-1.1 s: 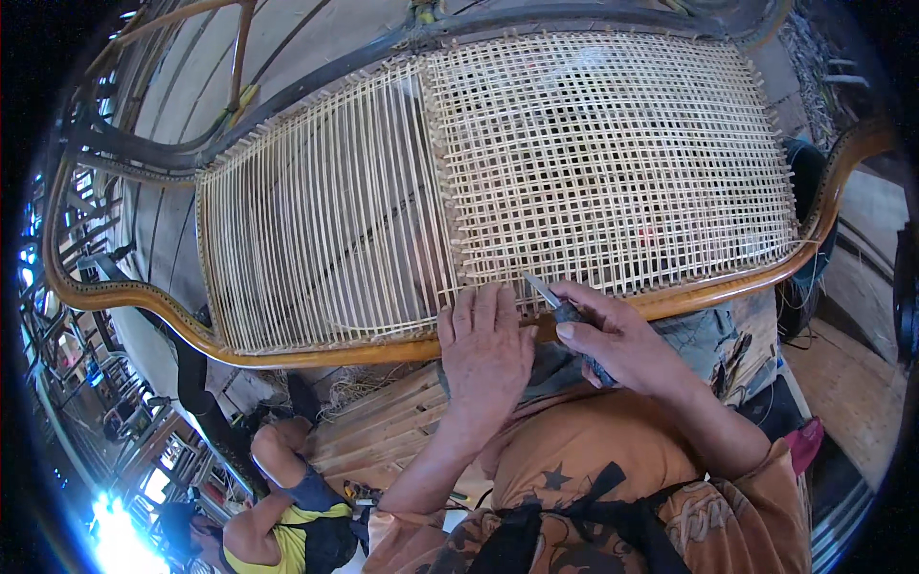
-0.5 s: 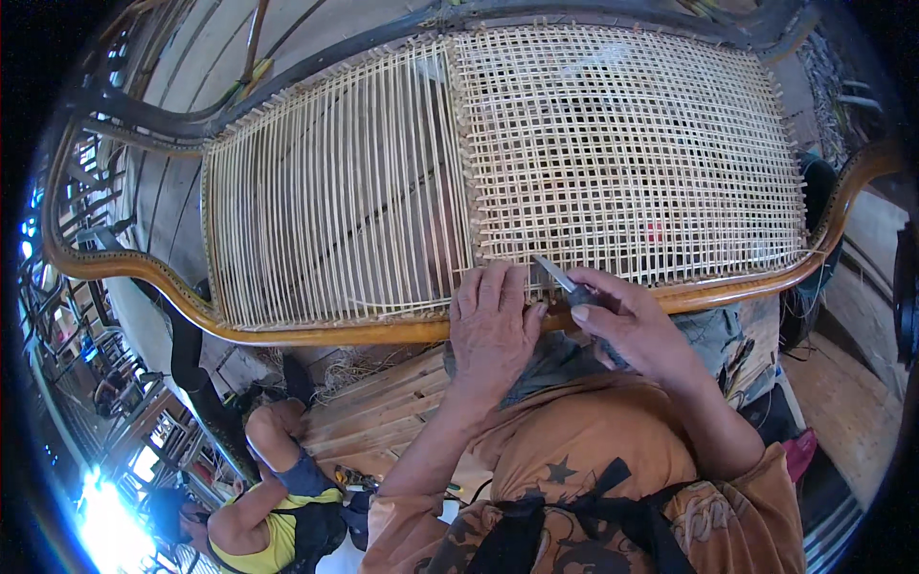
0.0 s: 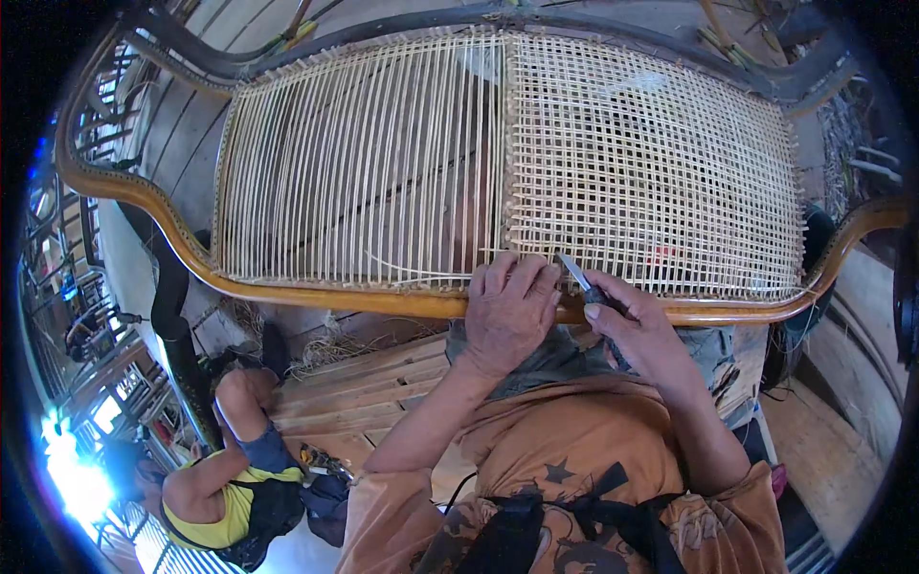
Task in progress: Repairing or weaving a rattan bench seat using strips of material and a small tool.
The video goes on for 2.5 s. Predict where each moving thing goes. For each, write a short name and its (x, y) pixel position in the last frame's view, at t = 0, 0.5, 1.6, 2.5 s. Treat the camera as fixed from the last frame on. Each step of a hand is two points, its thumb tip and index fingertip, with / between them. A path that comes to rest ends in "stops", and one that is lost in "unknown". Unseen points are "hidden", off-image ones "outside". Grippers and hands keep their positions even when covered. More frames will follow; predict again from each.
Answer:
small knife with dark handle: (595, 298) (578, 286) (648, 329) (701, 319)
left hand: (551, 298)/(554, 270) (550, 296)/(547, 272) (593, 333)/(596, 297) (672, 315)/(677, 275)
right hand: (589, 313)/(581, 283) (573, 301)/(568, 272) (642, 345)/(640, 318) (706, 329)/(690, 319)

